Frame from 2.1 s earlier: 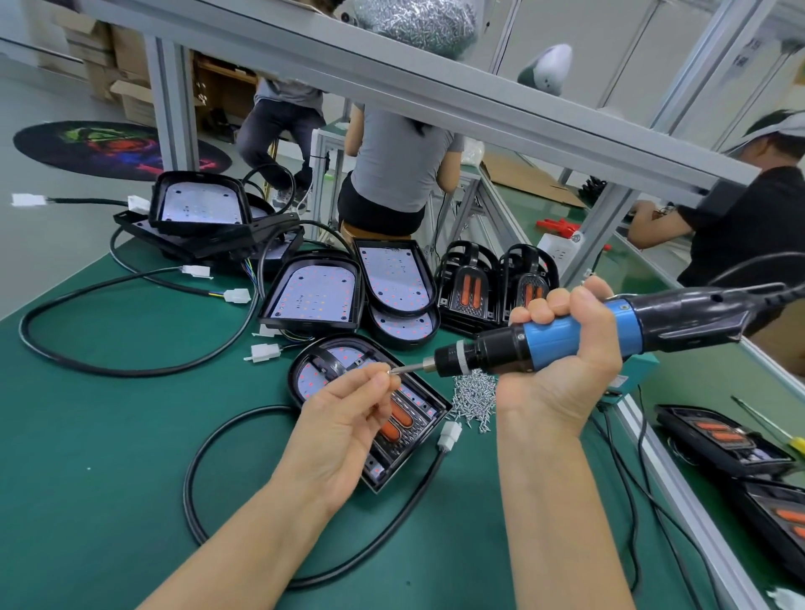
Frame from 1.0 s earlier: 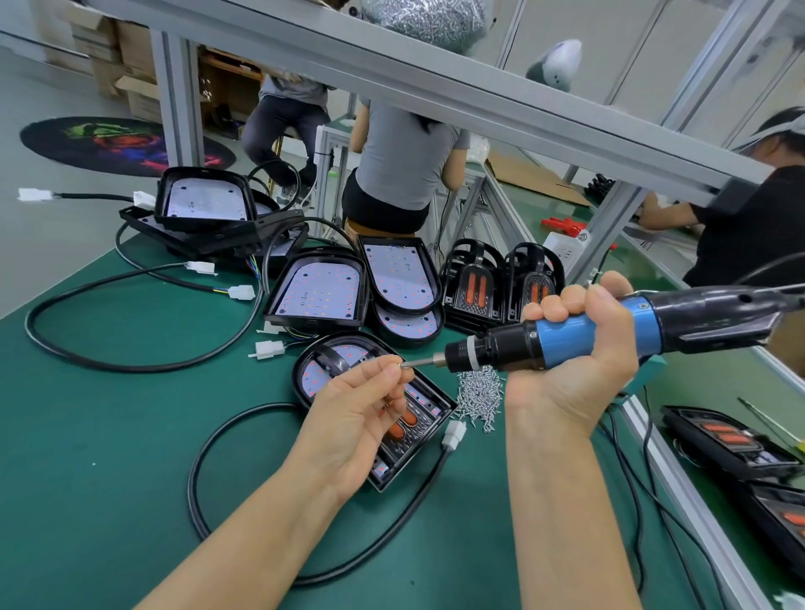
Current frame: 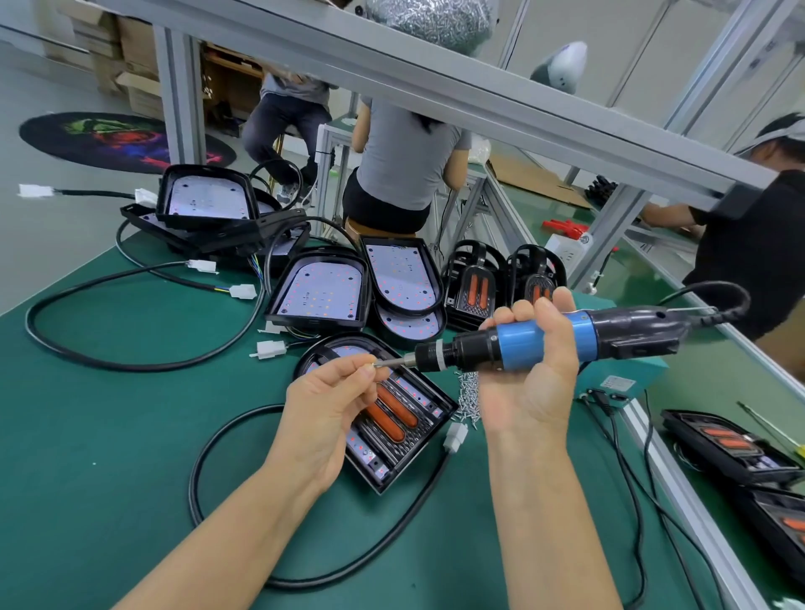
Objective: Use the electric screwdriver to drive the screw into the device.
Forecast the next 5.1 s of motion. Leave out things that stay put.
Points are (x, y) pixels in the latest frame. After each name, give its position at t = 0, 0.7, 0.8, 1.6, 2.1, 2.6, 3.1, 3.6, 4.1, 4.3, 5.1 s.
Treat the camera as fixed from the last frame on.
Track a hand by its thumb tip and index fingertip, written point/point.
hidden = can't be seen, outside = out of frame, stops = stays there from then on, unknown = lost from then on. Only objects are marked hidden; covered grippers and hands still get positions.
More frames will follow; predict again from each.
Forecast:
blue and black electric screwdriver: (553, 341) (544, 321) (526, 316) (492, 283) (465, 267) (468, 269) (479, 280) (620, 317) (674, 380) (690, 386) (686, 386)
left hand: (372, 371)/(379, 363) (322, 361)/(308, 359) (329, 361)/(318, 369) (341, 375)/(343, 364) (340, 378)/(339, 367) (341, 378)/(343, 367) (340, 377)/(340, 369) (320, 362)/(309, 328) (452, 368)/(462, 381) (449, 383)/(461, 392) (458, 391)/(465, 389)
right hand: (527, 300)/(554, 288) (500, 294)/(534, 278) (492, 287)/(525, 273) (450, 269)/(476, 244) (417, 266)/(443, 229) (418, 272)/(440, 258) (431, 275)/(452, 249) (568, 283)/(603, 275) (630, 338)/(665, 334) (650, 342)/(687, 335) (643, 344)/(683, 338)

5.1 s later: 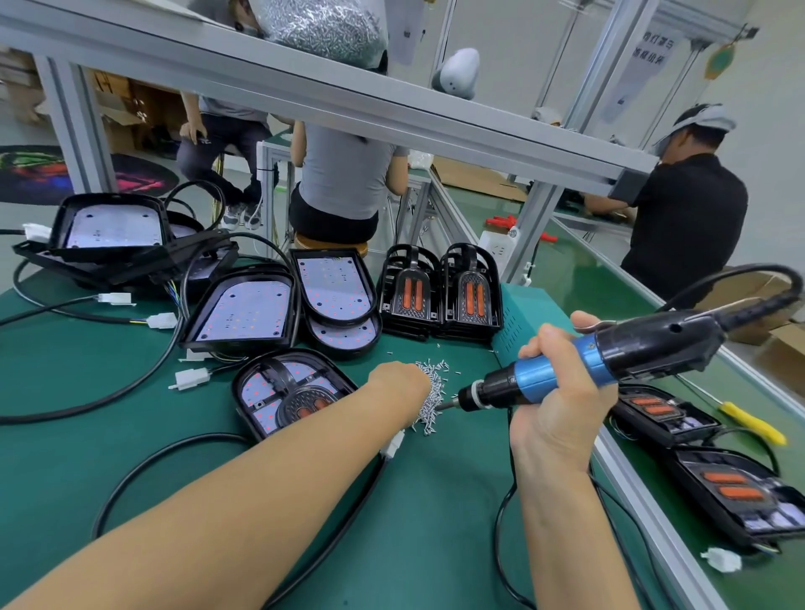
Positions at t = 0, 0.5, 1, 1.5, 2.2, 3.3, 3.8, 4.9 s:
blue and black electric screwdriver: (579, 363) (577, 360) (581, 358) (521, 329) (504, 331) (479, 352) (516, 359) (587, 394)
left hand: (394, 396)/(402, 393) (387, 392)/(398, 386) (394, 367)/(399, 372) (301, 384)/(310, 373) (306, 393)/(318, 387) (334, 420)/(337, 426) (333, 415)/(338, 424) (394, 385)/(407, 394)
right hand: (538, 328)/(573, 318) (537, 325)/(568, 316) (543, 320)/(574, 308) (478, 296)/(512, 281) (457, 294)/(489, 278) (429, 337)/(454, 329) (467, 332)/(496, 313) (545, 360)/(575, 349)

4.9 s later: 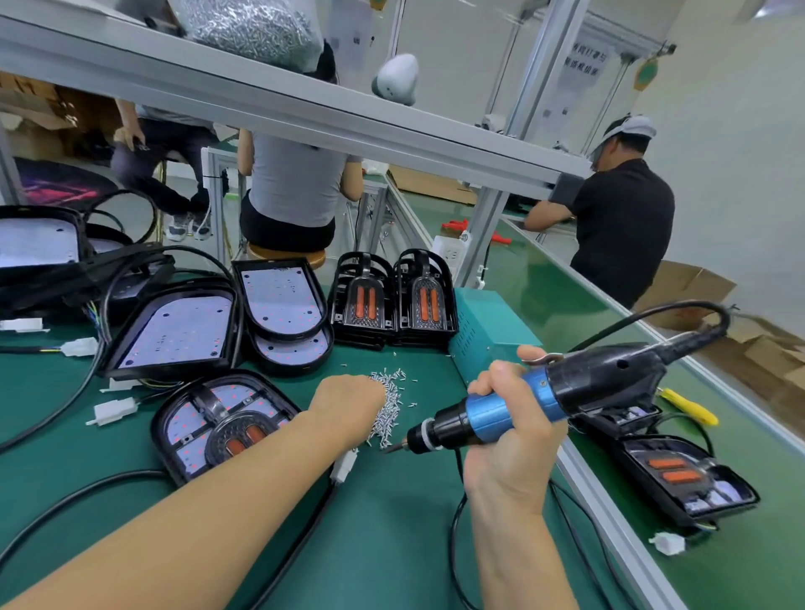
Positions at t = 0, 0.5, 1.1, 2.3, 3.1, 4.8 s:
blue and black electric screwdriver: (531, 399) (534, 396) (521, 364) (354, 413) (408, 415) (522, 391)
black lamp device with orange strips and cable: (237, 438) (237, 438) (237, 438) (230, 455) (236, 456) (245, 460)
left hand: (347, 399)/(360, 408) (362, 392)/(368, 402) (287, 416)/(298, 405) (212, 491)/(210, 499) (220, 466)/(224, 477) (337, 400)/(338, 390)
right hand: (489, 367)/(518, 353) (491, 362)/(523, 348) (479, 326)/(510, 307) (299, 399)/(325, 365) (357, 392)/(387, 362) (482, 355)/(512, 347)

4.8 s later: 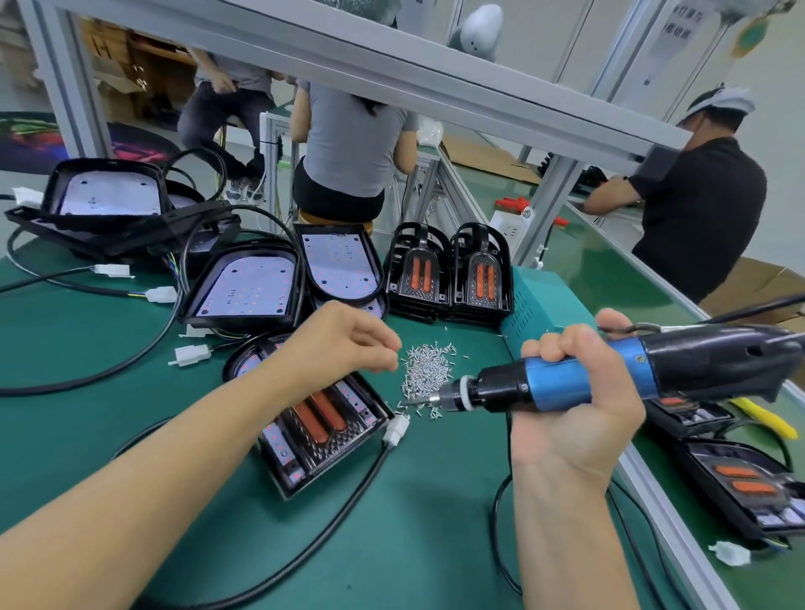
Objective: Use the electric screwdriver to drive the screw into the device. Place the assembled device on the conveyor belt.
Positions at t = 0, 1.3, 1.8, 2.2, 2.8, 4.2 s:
blue and black electric screwdriver: (604, 375) (273, 302) (264, 302) (392, 315) (555, 331) (542, 400)
left hand: (397, 366)/(399, 356) (233, 381)/(245, 382) (239, 371)/(245, 379) (228, 380)/(226, 394) (231, 372)/(233, 379) (236, 377)/(208, 356)
right hand: (561, 333)/(596, 327) (296, 283)/(323, 264) (284, 291)/(302, 275) unknown

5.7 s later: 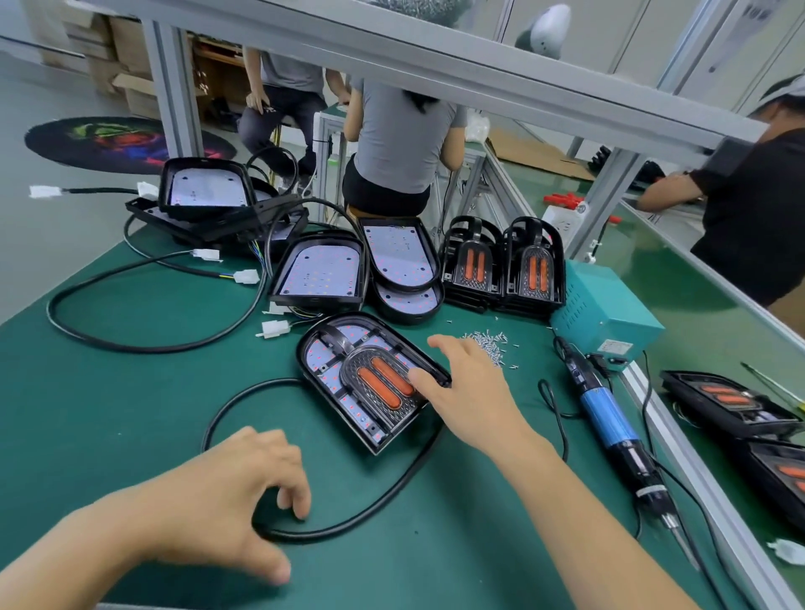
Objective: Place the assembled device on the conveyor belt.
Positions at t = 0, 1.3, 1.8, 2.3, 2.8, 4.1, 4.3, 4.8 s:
black lamp device with orange strips and cable: (374, 379) (368, 381) (376, 374) (418, 335) (539, 312) outside outside outside
left hand: (293, 579)/(302, 527) (321, 355)/(298, 352) (349, 370)/(351, 357) (374, 313)/(392, 295) (474, 307)/(472, 268) outside outside (758, 482)/outside
right hand: (413, 366)/(427, 335) (406, 364)/(397, 360) (408, 370)/(400, 370) (446, 345)/(442, 316) (557, 341)/(570, 314) outside outside outside

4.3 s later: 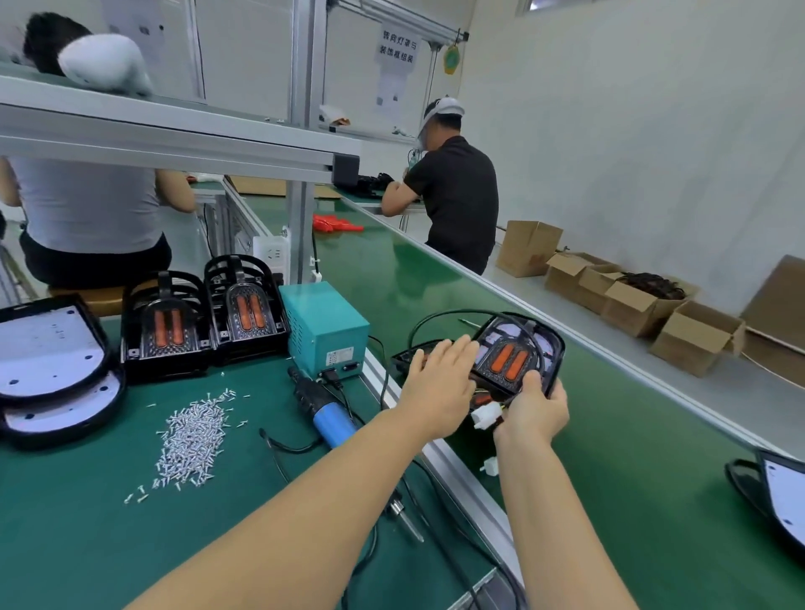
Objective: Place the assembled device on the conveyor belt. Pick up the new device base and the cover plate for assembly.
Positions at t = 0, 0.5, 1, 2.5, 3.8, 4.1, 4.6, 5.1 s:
black lamp device with orange strips and cable: (513, 358) (505, 371) (504, 375) outside stops
left hand: (466, 374)/(471, 335) (456, 426)/(489, 380) (458, 421)/(481, 375) (39, 448)/(43, 382) outside outside outside outside
right hand: (528, 374)/(538, 367) (535, 381)/(564, 378) (527, 371)/(527, 371) (109, 417)/(104, 388) outside outside (7, 436)/outside (2, 466)/(15, 456)

